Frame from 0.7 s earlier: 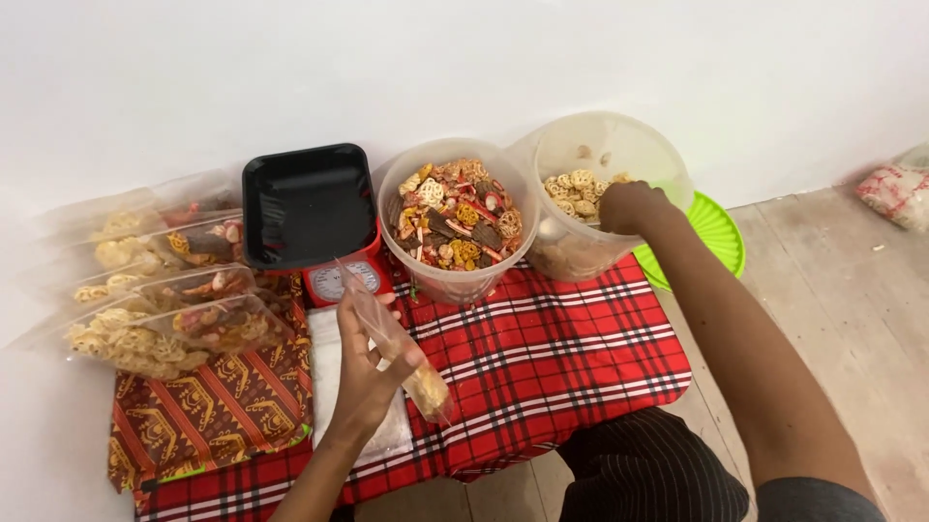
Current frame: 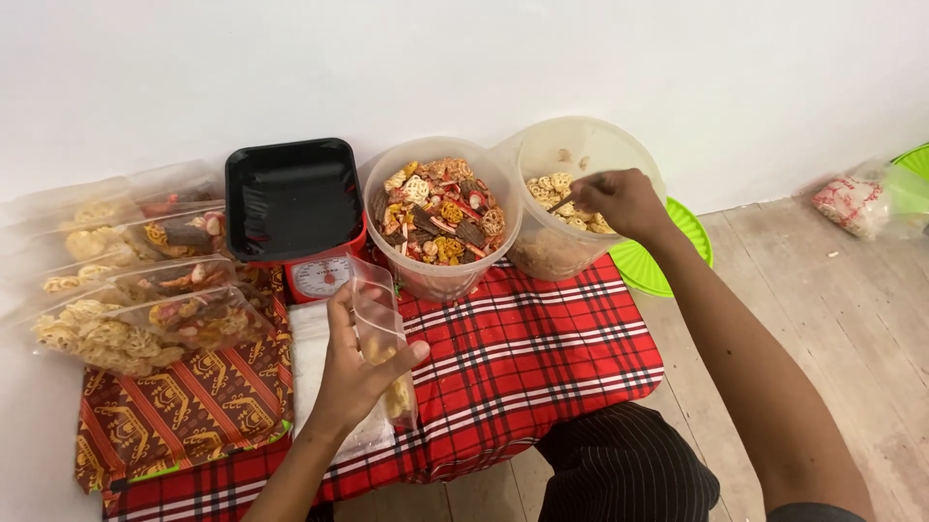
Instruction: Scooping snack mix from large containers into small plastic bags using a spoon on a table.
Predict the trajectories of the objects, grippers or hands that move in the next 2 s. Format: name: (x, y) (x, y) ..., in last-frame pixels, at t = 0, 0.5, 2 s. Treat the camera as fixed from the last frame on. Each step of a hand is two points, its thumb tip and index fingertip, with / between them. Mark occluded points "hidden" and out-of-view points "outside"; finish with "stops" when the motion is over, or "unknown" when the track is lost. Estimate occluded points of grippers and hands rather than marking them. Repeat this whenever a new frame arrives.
clear zip bag with a few snacks: (382, 345) (391, 336) (401, 340)
metal spoon: (569, 200) (587, 203) (589, 190)
left hand: (419, 344)/(366, 284) (442, 358)/(369, 288) (441, 368)/(370, 294)
right hand: (574, 188)/(574, 192) (597, 177)/(597, 183) (617, 171)/(609, 178)

